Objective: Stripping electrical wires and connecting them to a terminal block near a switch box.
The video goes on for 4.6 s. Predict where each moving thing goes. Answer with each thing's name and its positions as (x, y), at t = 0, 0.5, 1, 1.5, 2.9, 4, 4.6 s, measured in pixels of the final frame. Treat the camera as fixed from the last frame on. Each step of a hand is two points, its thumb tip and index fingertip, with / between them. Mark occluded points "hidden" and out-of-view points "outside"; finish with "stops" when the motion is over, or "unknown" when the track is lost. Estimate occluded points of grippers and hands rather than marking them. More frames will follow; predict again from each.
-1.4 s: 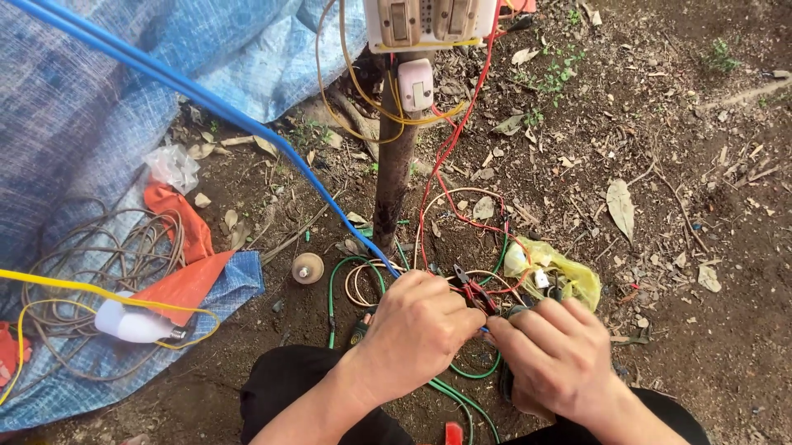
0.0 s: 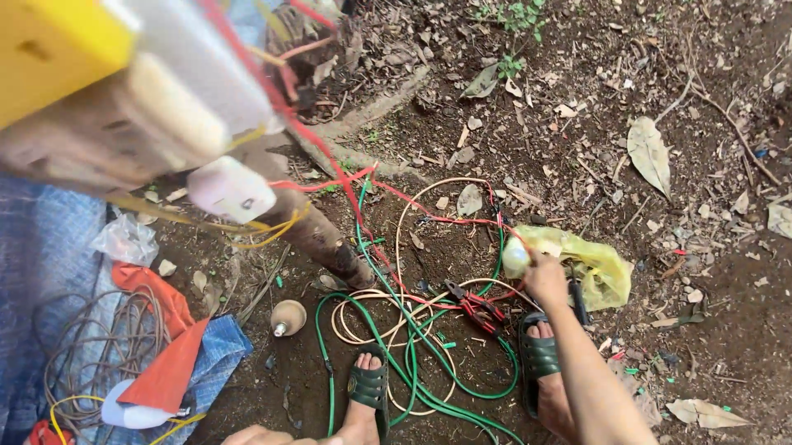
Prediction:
small white plastic connector: (548, 250) (545, 243) (536, 249) (523, 254) (451, 415) (423, 407) (400, 396)
right hand: (529, 269)/(529, 251) (544, 252)/(554, 237) (536, 261)/(548, 264) (518, 267)/(522, 257) (460, 443)/(477, 429) (412, 435)/(423, 418) (408, 419)/(394, 409)

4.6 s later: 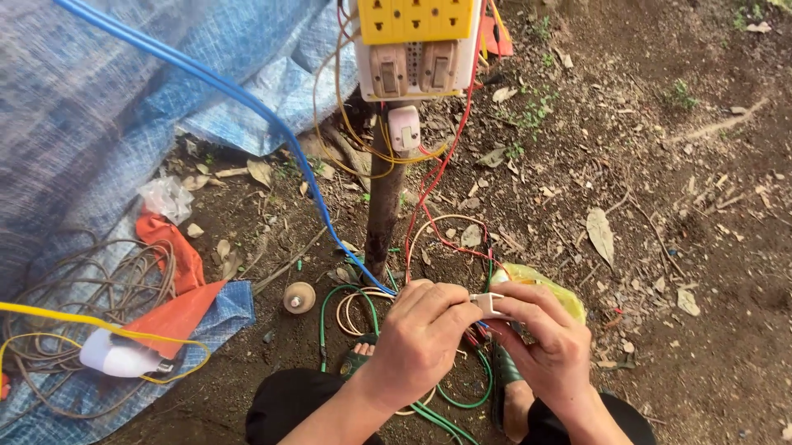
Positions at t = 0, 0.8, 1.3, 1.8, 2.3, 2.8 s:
blue electrical cable: (285, 131) (266, 116) (269, 129) (281, 135) (355, 263) (379, 316)
small white plastic connector: (490, 304) (508, 298) (514, 295) (582, 273) (587, 305) (547, 328)
left hand: (470, 317)/(481, 309) (490, 328)/(501, 318) (485, 321)/(495, 313) (484, 310)/(487, 308) (477, 307)/(488, 296) (452, 359)/(456, 347)
right hand: (490, 326)/(490, 306) (503, 321)/(516, 295) (509, 320)/(520, 297) (566, 301)/(581, 272) (585, 308)/(589, 295) (556, 342)/(558, 332)

